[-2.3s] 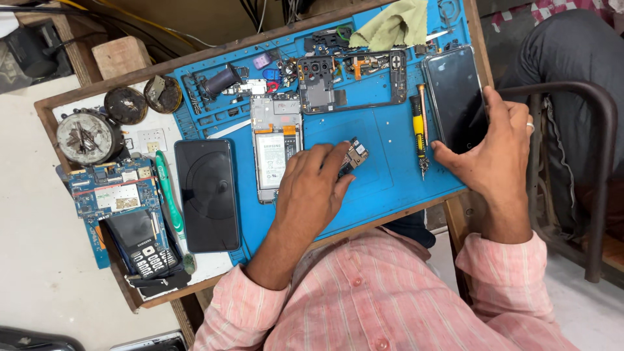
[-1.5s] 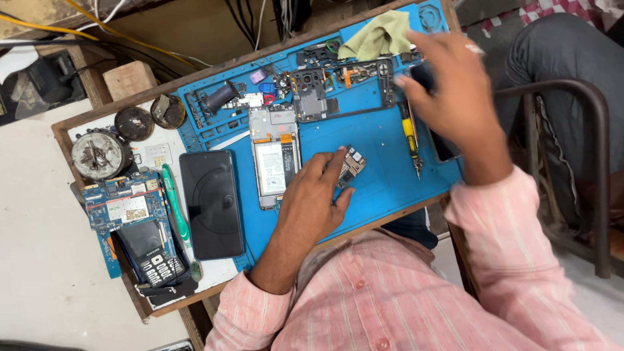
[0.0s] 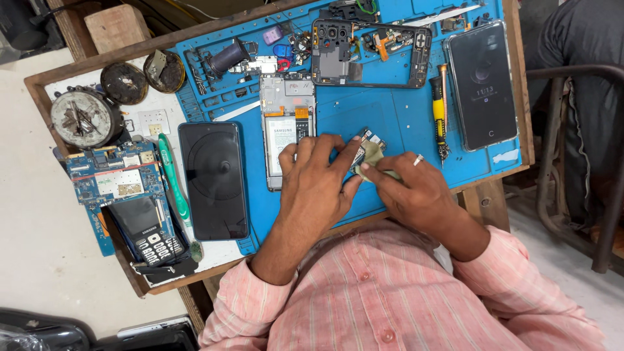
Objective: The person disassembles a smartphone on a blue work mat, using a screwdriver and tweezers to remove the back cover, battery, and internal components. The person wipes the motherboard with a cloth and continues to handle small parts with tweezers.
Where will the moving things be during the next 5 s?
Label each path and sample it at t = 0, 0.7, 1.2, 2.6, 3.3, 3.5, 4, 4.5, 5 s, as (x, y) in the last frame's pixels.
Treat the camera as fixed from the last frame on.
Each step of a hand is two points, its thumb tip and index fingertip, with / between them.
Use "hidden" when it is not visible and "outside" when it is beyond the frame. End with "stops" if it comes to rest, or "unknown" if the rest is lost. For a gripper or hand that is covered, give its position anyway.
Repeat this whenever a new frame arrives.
small phone motherboard: (366, 149) (365, 152) (365, 152) (365, 153) (367, 153) (366, 155) (360, 155) (365, 163) (347, 158)
light green cloth: (374, 163) (408, 175) (370, 168) (378, 178) (429, 61) (412, 56) (404, 63) stops
left hand: (361, 181)/(358, 141) (362, 183)/(358, 143) (362, 182)/(358, 144) (359, 183)/(356, 143) (362, 184)/(360, 145) (362, 185)/(357, 143) (359, 184)/(356, 141) (364, 186)/(371, 167) (343, 174)/(347, 125)
right hand: (380, 180)/(364, 168) (402, 176)/(406, 160) (368, 170)/(368, 159) (383, 188)/(364, 164) (438, 81)/(442, 65) (411, 93)/(420, 81) (451, 112)/(457, 100) (414, 103)/(415, 82) (392, 85)/(393, 62)

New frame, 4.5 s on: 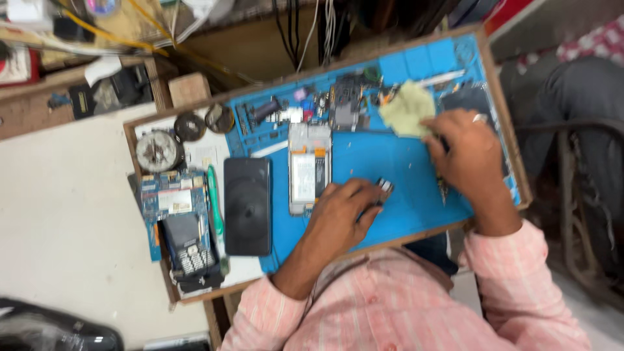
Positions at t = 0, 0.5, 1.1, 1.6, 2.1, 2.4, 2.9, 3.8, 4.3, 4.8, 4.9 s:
small phone motherboard: (381, 190) (364, 184) (382, 189) (379, 190) (384, 187) (388, 187) (366, 179) (397, 162) (398, 168) stops
silver tweezers: (270, 149) (270, 149) (270, 149) (283, 119) (297, 83) (307, 59) (465, 132) (507, 186) (497, 188) (493, 192) (490, 195)
left hand: (381, 211)/(386, 193) (362, 198)/(364, 156) (384, 199)/(384, 180) (385, 196)/(381, 187) (385, 201)/(380, 183) (388, 200)/(390, 169) (374, 186)/(362, 156) (397, 163)/(396, 139) (397, 166)/(400, 148) (398, 169)/(402, 157) (398, 169)/(401, 159)
right hand: (424, 141)/(424, 123) (401, 125)/(401, 107) (291, 134)/(289, 130) (296, 132)/(297, 127) (270, 118)/(274, 110) (312, 66)/(311, 69) (455, 132)/(448, 115) (453, 171)/(459, 161) (438, 172)/(450, 161) (434, 171)/(446, 163) (430, 172)/(444, 164)

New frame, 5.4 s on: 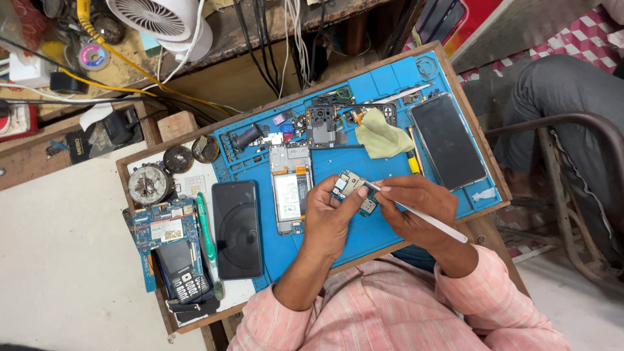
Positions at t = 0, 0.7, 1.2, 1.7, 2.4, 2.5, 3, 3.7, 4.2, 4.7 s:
small phone motherboard: (357, 191) (359, 196) (362, 200) (361, 207) (362, 208) (362, 207) (365, 205) (367, 194) stops
silver tweezers: (417, 213) (423, 214) (427, 214) (424, 240) (385, 213) (428, 243) (436, 206) (430, 213) (430, 207) (434, 207)
left hand: (363, 190)/(361, 184) (367, 197)/(365, 193) (368, 203)/(369, 194) (374, 211)/(372, 205) (378, 213)/(376, 204) (379, 211)/(377, 202) (380, 218)/(374, 204) (373, 209)/(359, 165) (372, 210)/(359, 166) (377, 208)/(365, 170)
right hand: (375, 193)/(386, 189) (378, 197)/(391, 191) (388, 207)/(399, 198) (387, 217)/(399, 218) (382, 220)/(393, 223) (386, 216)/(397, 216) (396, 208)/(402, 197) (395, 203)/(405, 196) (394, 198)/(403, 191) (398, 201)/(405, 195)

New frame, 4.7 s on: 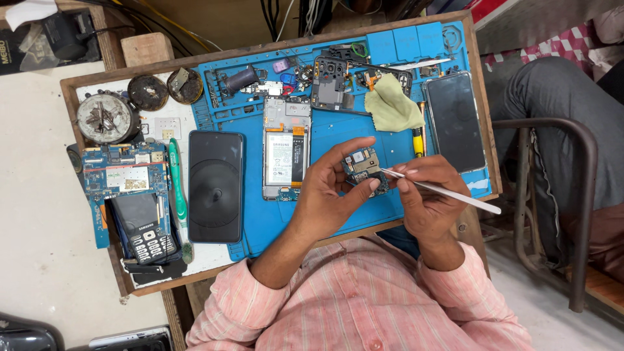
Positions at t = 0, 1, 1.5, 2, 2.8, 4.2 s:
small phone motherboard: (366, 170) (365, 168) (365, 168) (394, 164) (368, 168) (370, 171)
silver tweezers: (441, 190) (428, 186) (430, 181) (459, 178) (429, 176) (429, 172)
left hand: (377, 184)/(371, 140) (372, 175)/(368, 139) (374, 177)/(366, 138) (399, 174)/(397, 135) (379, 179)/(372, 139) (381, 182)/(373, 141)
right hand: (403, 179)/(411, 174) (399, 180)/(410, 173) (398, 177)/(407, 169) (426, 171)/(439, 165) (403, 173)/(412, 165) (401, 169)/(413, 162)

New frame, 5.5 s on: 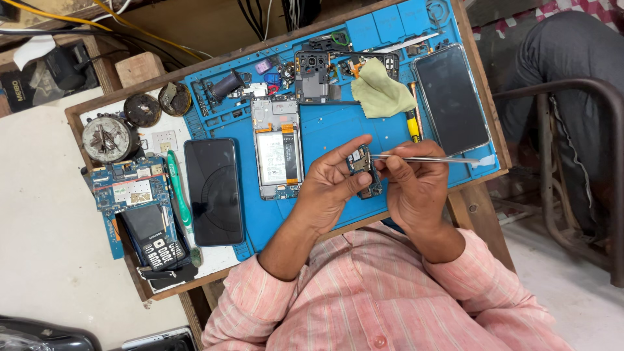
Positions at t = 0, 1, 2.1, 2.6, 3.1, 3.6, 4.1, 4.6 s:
small phone motherboard: (364, 171) (365, 166) (351, 159) stops
silver tweezers: (425, 159) (431, 148) (432, 169) (435, 172) (432, 178) (428, 181) (418, 187) (418, 170)
left hand: (369, 178)/(370, 138) (376, 179)/(364, 130) (363, 176)/(350, 131) (369, 177)/(352, 125) (367, 173)/(359, 134) (364, 171)/(358, 133) (369, 171)/(359, 132) (365, 168)/(354, 128)
right hand: (394, 162)/(402, 153) (402, 155)/(406, 144) (404, 166)/(406, 150) (398, 166)/(402, 156) (387, 164)/(398, 157) (383, 165)/(392, 160) (379, 166)/(394, 164) (386, 164)/(397, 156)

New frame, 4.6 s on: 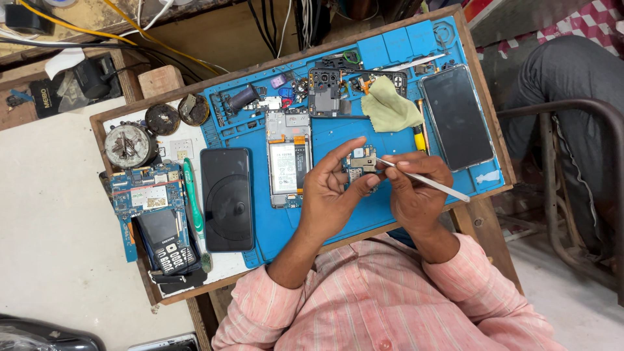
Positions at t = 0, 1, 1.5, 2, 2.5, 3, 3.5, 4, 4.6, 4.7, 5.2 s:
small phone motherboard: (362, 166) (359, 175) (361, 168) (364, 171) (364, 173) (365, 173) (363, 179) (365, 179) (361, 179) stops
silver tweezers: (424, 179) (417, 176) (420, 175) (422, 180) (415, 169) (416, 168) (429, 176) (439, 186) (433, 173) stops
left hand: (372, 176)/(362, 139) (354, 162)/(356, 165) (355, 160)/(357, 160) (360, 163)/(361, 164) (360, 167)/(362, 163) (360, 169)/(361, 164) (368, 180)/(365, 171) (370, 181)/(366, 173) (367, 181)/(363, 173) stops
right hand: (393, 173)/(404, 165) (386, 175)/(394, 169) (383, 171)/(395, 165) (385, 169)/(399, 166) (389, 168)/(401, 162) (393, 169)/(403, 163) (400, 181)/(410, 172) (400, 186)/(408, 180) (402, 184)/(405, 177) stops

